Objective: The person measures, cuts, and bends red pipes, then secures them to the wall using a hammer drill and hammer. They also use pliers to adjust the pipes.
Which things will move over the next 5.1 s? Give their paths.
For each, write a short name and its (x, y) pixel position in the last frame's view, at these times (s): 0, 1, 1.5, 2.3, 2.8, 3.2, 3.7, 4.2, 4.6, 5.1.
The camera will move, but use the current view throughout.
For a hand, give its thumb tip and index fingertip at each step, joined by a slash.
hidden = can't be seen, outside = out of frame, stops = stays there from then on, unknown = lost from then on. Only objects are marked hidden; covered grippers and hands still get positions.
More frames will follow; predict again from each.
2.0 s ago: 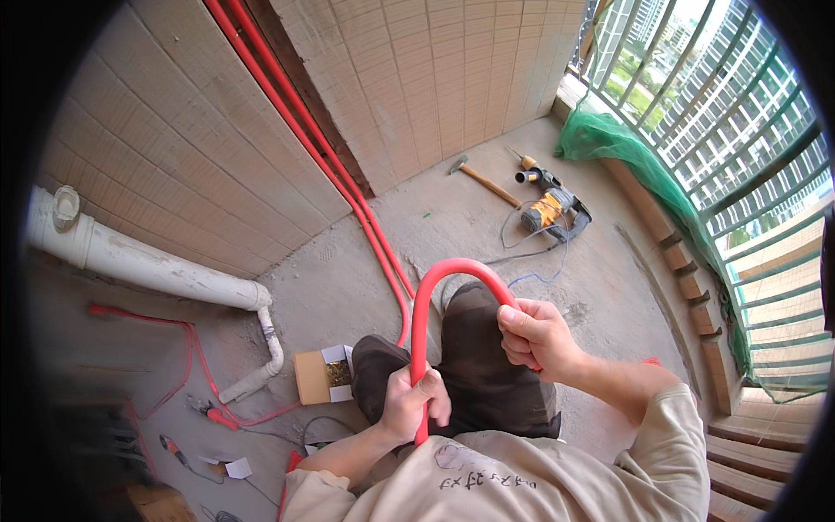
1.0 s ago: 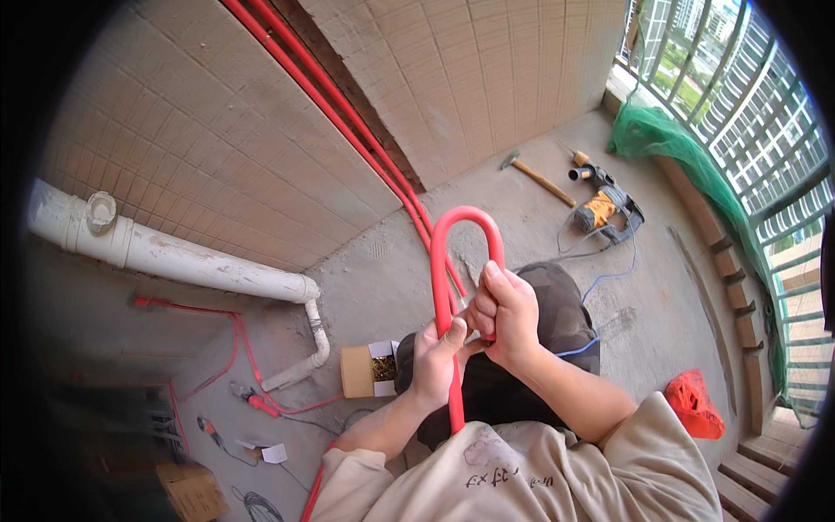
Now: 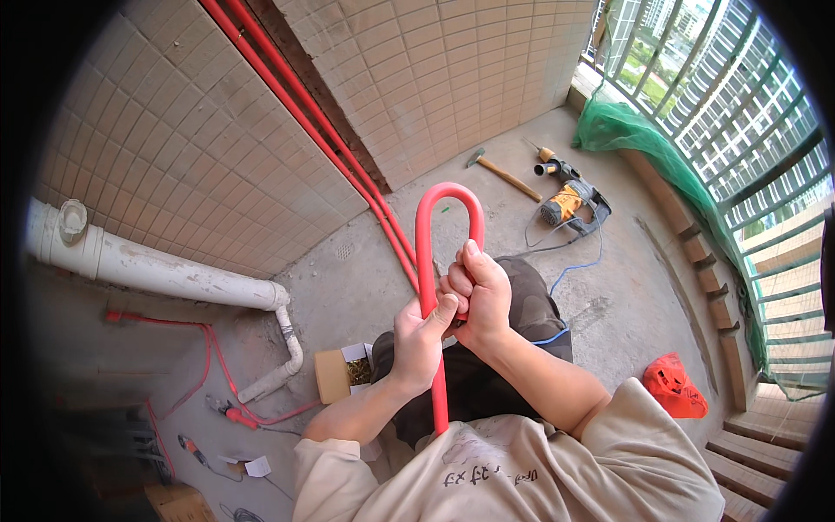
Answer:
bent red conduit pipe: (427, 287) (428, 299) (399, 312) (353, 288) (394, 331) (408, 320) (351, 233) (436, 175) (412, 154) (348, 174)
metal pipe-bending spring: hidden hidden hidden hidden hidden hidden hidden hidden (464, 274) (564, 300)
left hand: (449, 297)/(459, 303) (448, 306)/(459, 309) (413, 317)/(426, 328) (318, 342)/(304, 364) (371, 387)/(354, 406) (391, 354)/(355, 375) (449, 224)/(426, 221) (472, 178)/(455, 205) (430, 160)/(419, 185) (358, 157)/(355, 176)
right hand: (475, 242)/(463, 265) (476, 251)/(466, 277) (471, 255)/(470, 283) (471, 233)/(483, 234) (451, 273)/(439, 273) (445, 287)/(447, 287) (439, 231)/(448, 250) (470, 256)/(474, 272) (486, 264)/(488, 279) (632, 322)/(634, 319)

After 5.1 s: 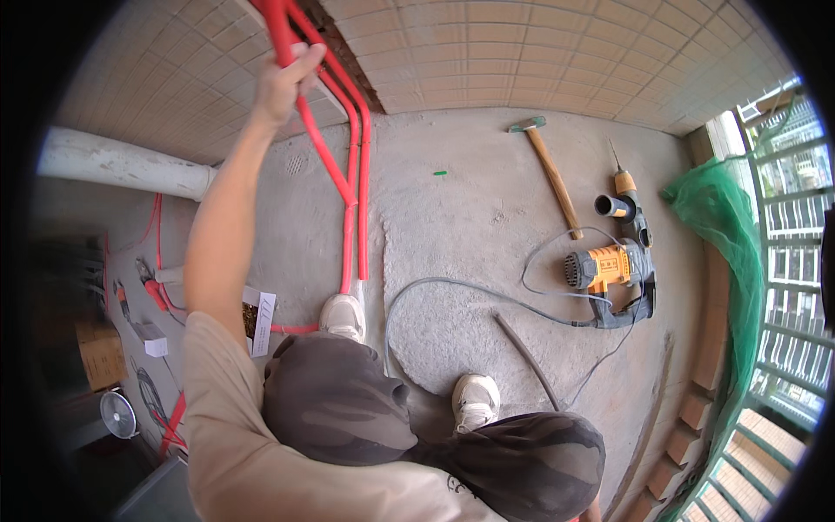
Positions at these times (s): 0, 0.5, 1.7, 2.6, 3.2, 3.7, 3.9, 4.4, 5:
bent red conduit pipe: (290, 72) (408, 65) (306, 62) (269, 63) (308, 56) (326, 65) (327, 69) (357, 65) (342, 70)
metal pipe-bending spring: (528, 359) (534, 375) stops
left hand: (318, 48)/(302, 76) (464, 108)/(451, 114) (399, 186)/(381, 171) (411, 178)/(408, 197) (401, 173)/(390, 162) (401, 162)/(386, 145) (399, 158)/(389, 131) (394, 156)/(387, 130) (381, 154)/(377, 133)
right hand: (577, 440)/(582, 434) (466, 71)/(503, 25) (278, 12)/(299, 18) outside outside (307, 1)/(338, 0) (344, 25)/(369, 24) (654, 312)/(653, 323) (632, 304)/(635, 310)

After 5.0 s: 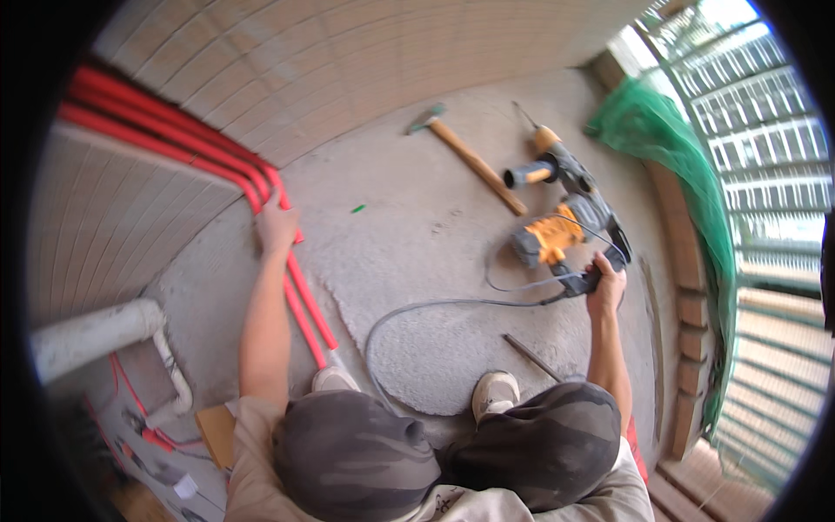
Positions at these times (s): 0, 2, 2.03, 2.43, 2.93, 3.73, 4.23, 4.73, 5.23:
bent red conduit pipe: (215, 141) (178, 211) (178, 211) (210, 165) (228, 157) (238, 136) stops
orange and grey hammer drill: (570, 219) (276, 377) (269, 367) (140, 338) (145, 314) (185, 298) (190, 213) (188, 203) (206, 191)
left hand: (290, 208)/(277, 187) (430, 333)/(432, 325) (430, 331)/(432, 320) (314, 220)/(296, 198) (313, 213)/(296, 193) (328, 247)/(351, 240) (268, 199)/(285, 198) (267, 194)/(283, 194) (277, 188)/(291, 188)
right hand: (599, 255)/(603, 258) (497, 417)/(512, 351) (476, 411)/(491, 352) (353, 322)/(364, 281) (364, 287)/(378, 246) (209, 246)/(236, 220) (161, 175)/(181, 146) (156, 150)/(173, 133) (197, 112)/(221, 93)

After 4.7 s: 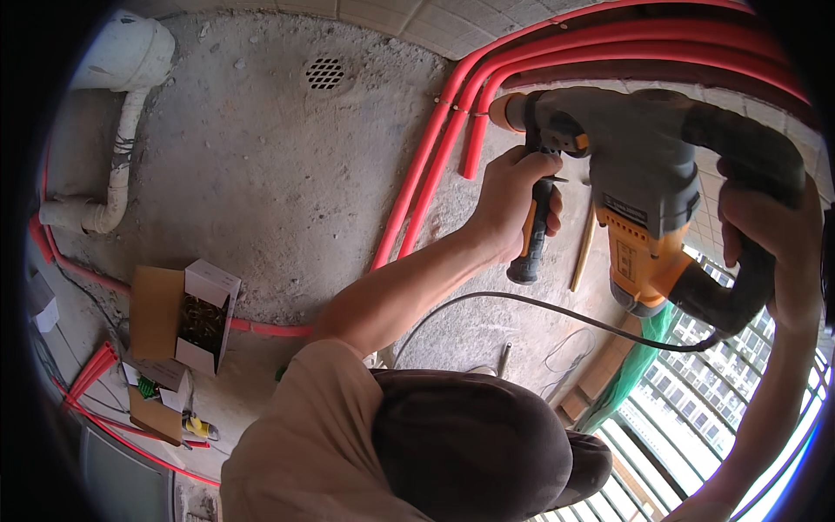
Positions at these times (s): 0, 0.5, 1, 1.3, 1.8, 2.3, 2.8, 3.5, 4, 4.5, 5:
orange and grey hammer drill: (643, 183) (639, 178) (627, 212) (620, 224) (623, 221) (612, 229) (619, 172) (605, 145) (603, 141) (590, 151) (609, 143)
left hand: (554, 157)/(551, 167) (556, 158)/(553, 166) (560, 185)/(554, 190) (557, 195)/(550, 198) (554, 190)/(548, 193) (548, 195)/(539, 200) (537, 158)/(530, 164) (526, 140)/(523, 148) (525, 139)/(520, 148) (517, 141)/(513, 151) (533, 141)/(529, 154)
right hand: (739, 197)/(723, 167) (727, 197)/(714, 174) (697, 254)/(692, 230) (692, 274)/(687, 250) (693, 276)/(689, 250) (677, 282)/(671, 260) (711, 200)/(689, 167) (678, 117)/(668, 94) (669, 117)/(660, 95) (642, 123)/(640, 129) (687, 136)/(682, 126)

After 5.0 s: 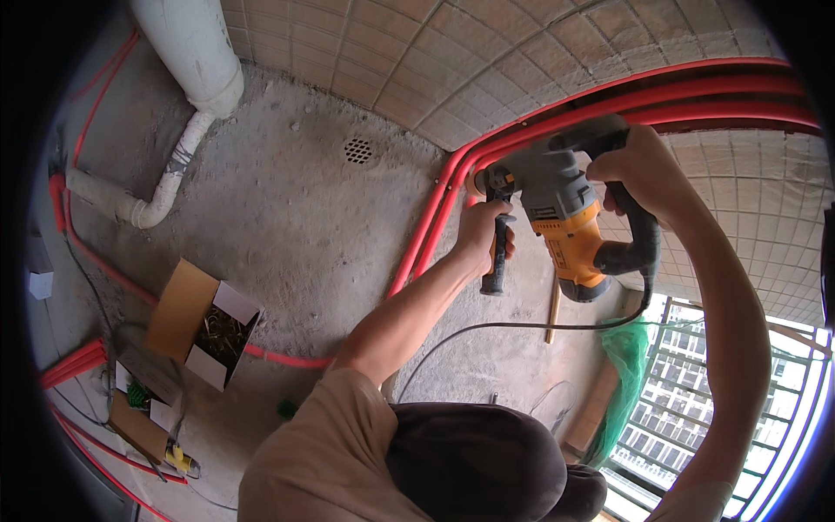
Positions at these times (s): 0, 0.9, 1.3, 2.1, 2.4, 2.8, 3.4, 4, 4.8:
bent red conduit pipe: (659, 115) (659, 115) (659, 115) (659, 115) (659, 115) (659, 115) (545, 142) (524, 139) (513, 137)
orange and grey hammer drill: (561, 202) (562, 389) (568, 379) stops
wooden-handled hammer: (553, 309) (553, 309) (553, 309) (558, 287) (536, 275) (510, 263) (502, 225) (513, 220) (519, 258)
left hand: (508, 208)/(506, 220) (491, 265)/(496, 257) (456, 214)/(455, 213) (449, 186)/(452, 186) (450, 187)/(456, 187) (455, 199)/(467, 180) (462, 256)/(473, 233) (464, 252)/(465, 229) (430, 266)/(433, 244)
right hand: (597, 174)/(596, 171) (569, 434)/(571, 426) (571, 410)/(590, 404) (546, 280)/(551, 272) (523, 290)/(516, 281) (498, 280)/(494, 273) (491, 250)/(495, 237) (496, 247)/(504, 233) (509, 272)/(505, 267)

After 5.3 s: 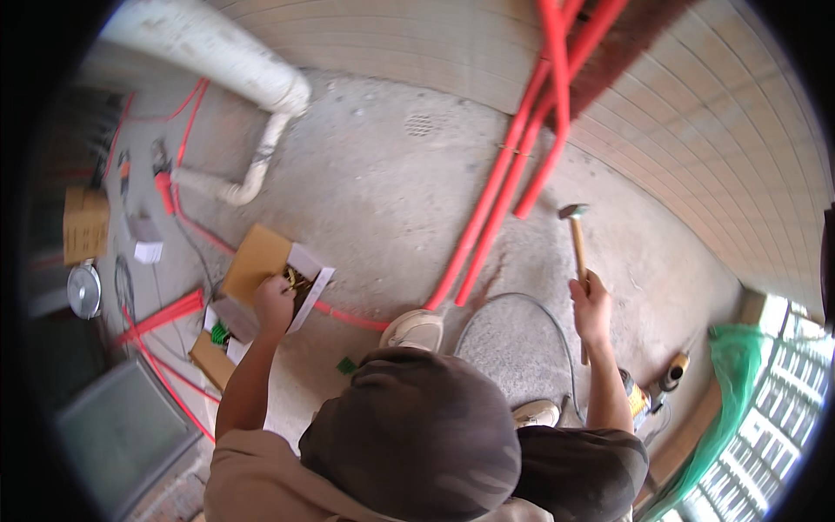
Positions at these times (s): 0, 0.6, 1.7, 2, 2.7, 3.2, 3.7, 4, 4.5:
bent red conduit pipe: (562, 91) (562, 91) (524, 108) (594, 85) (547, 50) (553, 84) (552, 96) (539, 70) (533, 80)
wooden-handled hammer: (581, 268) (581, 250) (594, 261) stops
left hand: (290, 294)/(284, 292) (284, 288)/(284, 282) (517, 86)/(530, 78) (686, 168)/(693, 163) (610, 28)/(596, 23) (558, 132)/(548, 127) (508, 205)/(522, 182) (503, 197)/(515, 180) (495, 185)/(503, 172)
right hand: (574, 283)/(578, 278) (565, 259)/(579, 237) (661, 278)/(668, 266) (679, 296)/(677, 288) (512, 222)/(541, 187) (519, 194)/(539, 164) (557, 222)/(558, 208) (582, 343)/(582, 334) (516, 492)/(515, 491)

